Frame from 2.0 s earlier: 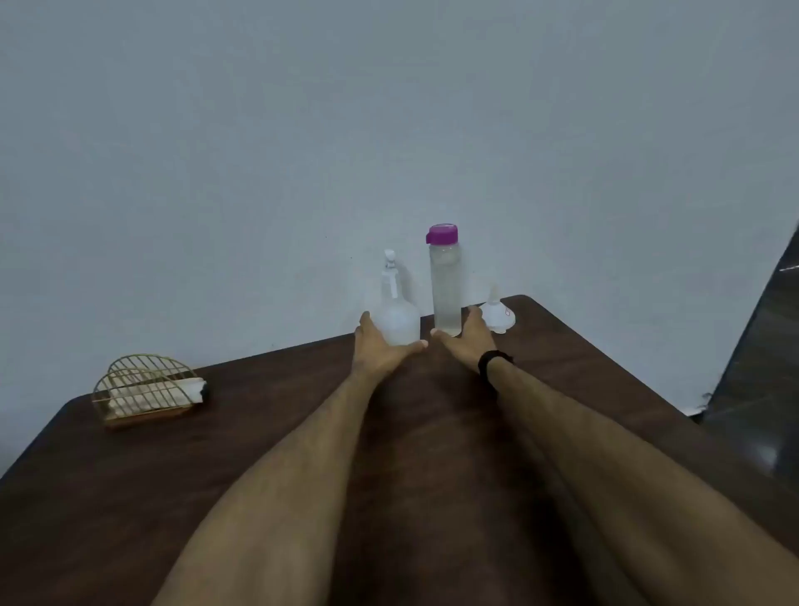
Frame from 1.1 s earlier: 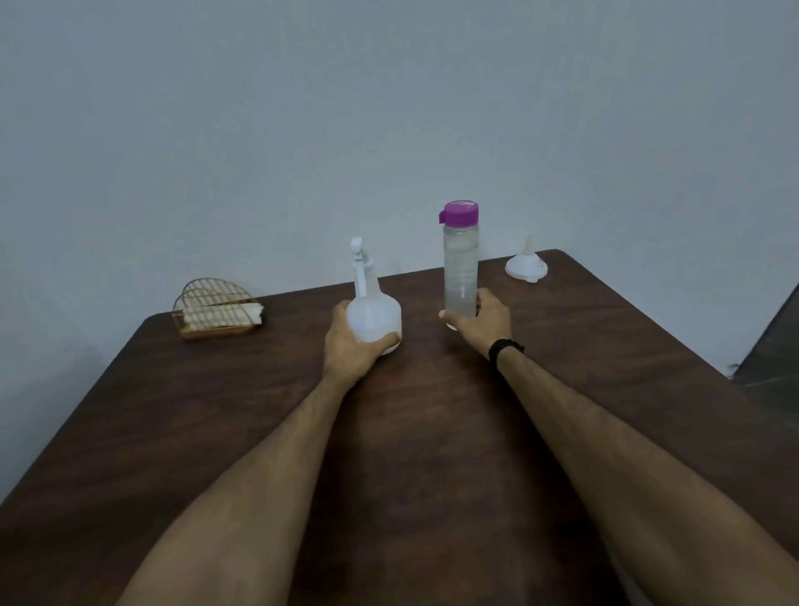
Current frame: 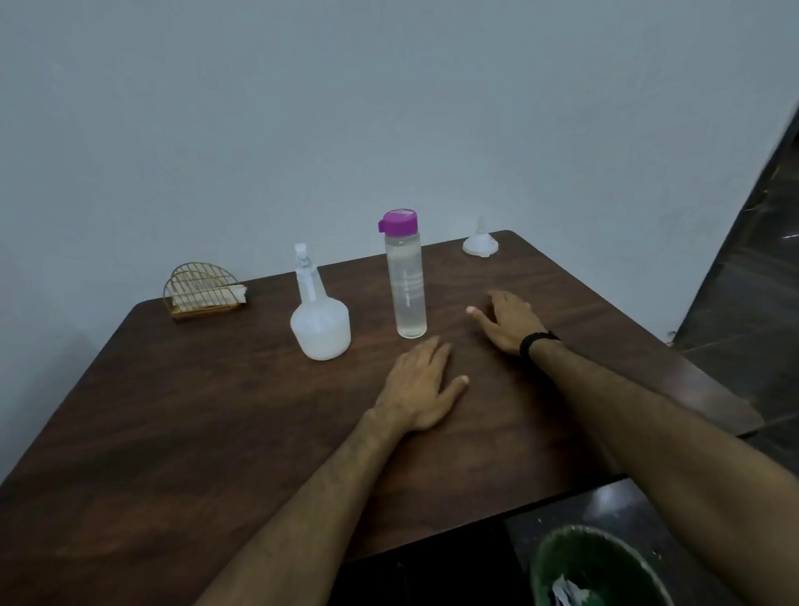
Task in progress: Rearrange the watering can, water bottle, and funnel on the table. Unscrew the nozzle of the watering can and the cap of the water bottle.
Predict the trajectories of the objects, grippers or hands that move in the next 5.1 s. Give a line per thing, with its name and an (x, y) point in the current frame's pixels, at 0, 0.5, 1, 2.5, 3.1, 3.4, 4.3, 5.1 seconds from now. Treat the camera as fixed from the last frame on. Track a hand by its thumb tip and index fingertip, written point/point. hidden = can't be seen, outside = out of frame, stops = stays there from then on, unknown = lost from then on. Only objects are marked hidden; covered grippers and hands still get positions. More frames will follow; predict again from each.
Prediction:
white spray nozzle with tube: (303, 260) (303, 260) (303, 260) (303, 260) (310, 251) (311, 249) (308, 248) (290, 233)
white plastic funnel: (481, 242) (481, 242) (476, 243) (478, 307) stops
left hand: (465, 375)/(447, 340) (503, 313)/(474, 289) (500, 312)/(473, 288) (306, 284)/(282, 268) (319, 268)/(308, 273) (320, 274)/(316, 268) (306, 281)/(315, 267) (310, 261)/(290, 256)
right hand: (470, 308)/(489, 294) (476, 268)/(512, 244) (465, 253)/(482, 235) (325, 336)/(348, 297) (299, 331)/(323, 289) stops

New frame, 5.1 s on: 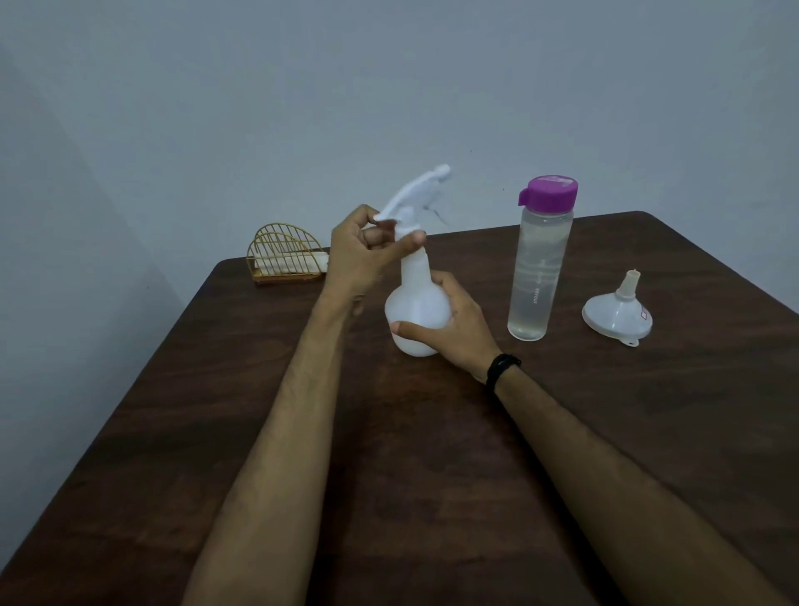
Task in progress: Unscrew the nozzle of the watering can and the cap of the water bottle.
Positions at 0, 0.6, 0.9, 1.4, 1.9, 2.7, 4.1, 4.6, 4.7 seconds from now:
white spray nozzle with tube: (411, 202) (141, 39) (162, 107) (325, 302) (365, 327) stops
left hand: (420, 238)/(395, 230) (216, 63)/(229, 73) (229, 134)/(232, 143) (346, 319)/(323, 331) (351, 292)/(346, 277) (585, 197)/(554, 163) (584, 211)/(540, 162) (545, 224)/(587, 168) (572, 213)/(574, 170)
right hand: (393, 325)/(422, 278) (398, 328)/(425, 277) (395, 325)/(424, 273) (395, 328)/(424, 279) (392, 333)/(421, 283) (512, 300)/(552, 254) (509, 305)/(543, 264) stops

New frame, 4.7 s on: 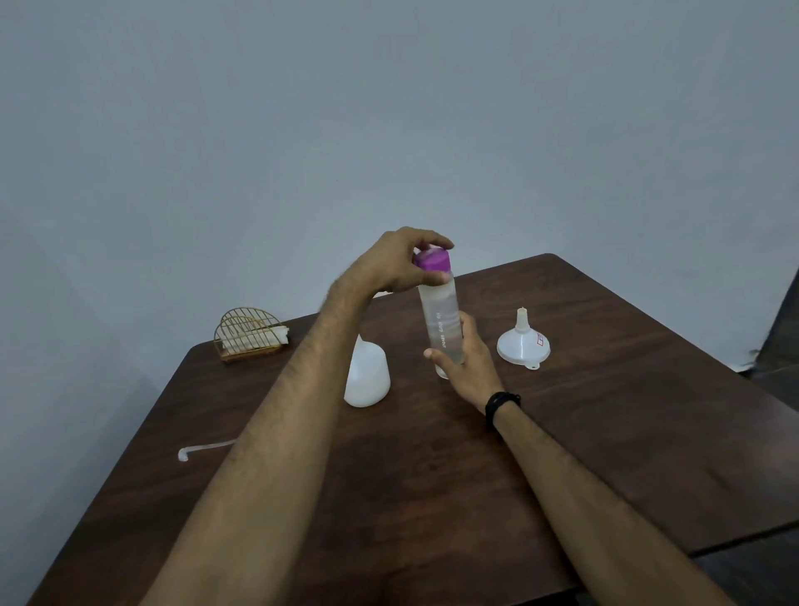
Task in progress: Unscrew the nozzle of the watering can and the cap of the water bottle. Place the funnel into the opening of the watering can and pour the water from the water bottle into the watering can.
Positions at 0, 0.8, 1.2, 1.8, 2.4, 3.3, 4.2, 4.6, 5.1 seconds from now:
white spray bottle body: (367, 371) (367, 371) (367, 371) (367, 371) (363, 362) (382, 372) (382, 378) (378, 377) (375, 380)
purple bottle cap: (433, 261) (411, 235) (339, 377) (280, 445) stops
white plastic funnel: (523, 344) (523, 344) (523, 344) (523, 344) (523, 344) (517, 343) (386, 286) (370, 296) (357, 310)
left hand: (448, 275)/(447, 243) (429, 225)/(404, 237) (358, 376)/(332, 357) (304, 440)/(259, 418) (389, 353)/(350, 343) (405, 368)/(367, 350) (408, 375)/(374, 354) (406, 371)/(370, 351) (402, 369)/(370, 357)
right hand: (427, 350)/(450, 312) (427, 350)/(451, 313) (431, 345)/(469, 301) (383, 390)/(395, 362) (426, 340)/(473, 304) (523, 344)/(540, 343) (368, 329)/(380, 290) (357, 336)/(371, 296) (354, 353)/(378, 300)

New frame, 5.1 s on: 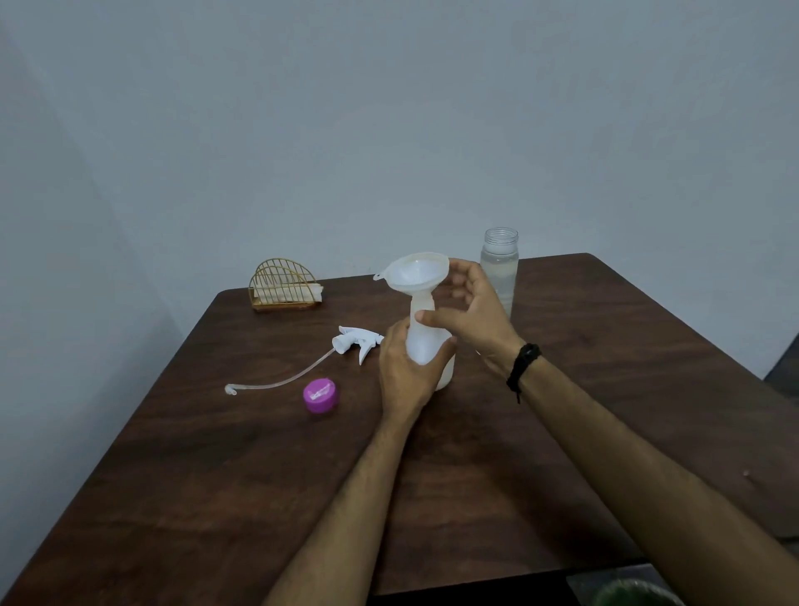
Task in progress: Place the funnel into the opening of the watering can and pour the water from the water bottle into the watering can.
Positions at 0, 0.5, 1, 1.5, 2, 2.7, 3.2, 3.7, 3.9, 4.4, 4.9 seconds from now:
clear water bottle: (499, 277) (499, 277) (498, 290) (494, 263) (476, 255) (479, 251) (502, 250) (503, 247) (503, 244) (505, 241) (510, 238)
left hand: (453, 340)/(419, 324) (459, 296)/(409, 269) (460, 284)/(417, 252) (457, 290)/(417, 260) (454, 290)/(418, 261) stops
right hand: (415, 315)/(442, 268) (468, 282)/(523, 247) (472, 288)/(493, 257) (481, 277)/(480, 241) (478, 271)/(466, 235) (481, 265)/(463, 231) (489, 263)/(465, 228) (489, 258)/(463, 227) (491, 257)/(461, 225) (493, 253)/(463, 222) (499, 250)/(466, 221)

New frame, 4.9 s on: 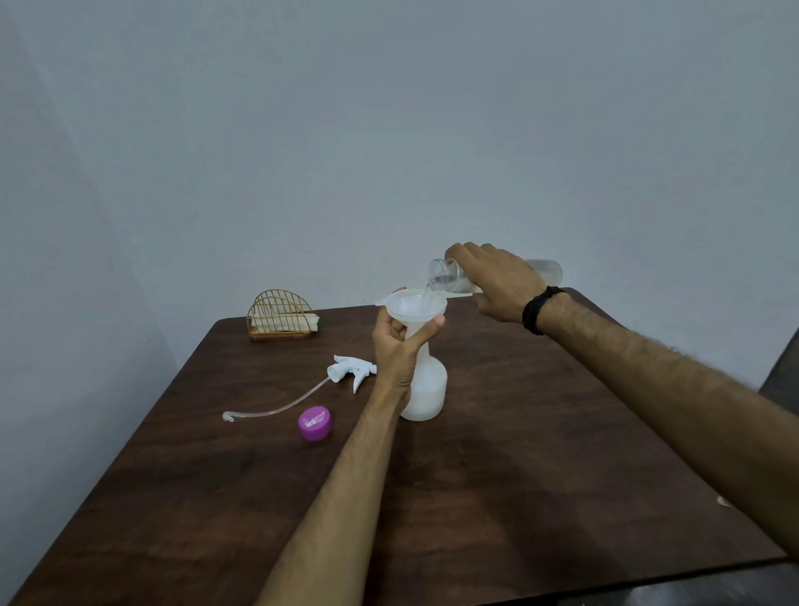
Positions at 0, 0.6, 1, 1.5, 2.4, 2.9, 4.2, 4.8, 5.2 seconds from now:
clear water bottle: (493, 276) (496, 273) (498, 272) (501, 270) (500, 268) (500, 267) (498, 265) (499, 261) (500, 255)

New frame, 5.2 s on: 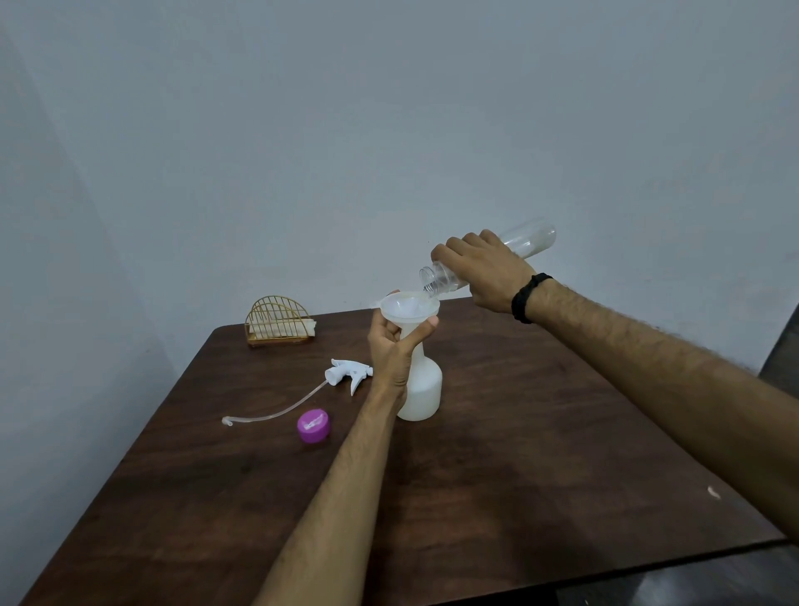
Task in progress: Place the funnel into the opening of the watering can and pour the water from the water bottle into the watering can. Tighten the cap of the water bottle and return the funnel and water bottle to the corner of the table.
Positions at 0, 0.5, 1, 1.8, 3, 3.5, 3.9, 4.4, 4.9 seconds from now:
clear water bottle: (489, 256) (486, 245) (481, 230) (479, 361) (389, 390) (371, 392) stops
purple bottle cap: (313, 426) (313, 426) (313, 426) (313, 426) (328, 364) (353, 324) (346, 337) (354, 330) (355, 336)
left hand: (435, 325)/(404, 299) (436, 321)/(403, 295) (437, 322)/(406, 297) (441, 330)/(397, 298) (338, 365)/(338, 352) (376, 334)/(362, 314) (363, 356)/(373, 270) (383, 339)/(360, 297) (336, 363)/(381, 329)
right hand: (480, 273)/(445, 260) (480, 268)/(440, 259) (465, 257)/(433, 257) (457, 358)/(464, 314) (366, 389)/(377, 343) (340, 387)/(349, 338) (331, 393)/(342, 336) (338, 388)/(352, 334) (338, 391)/(351, 332)

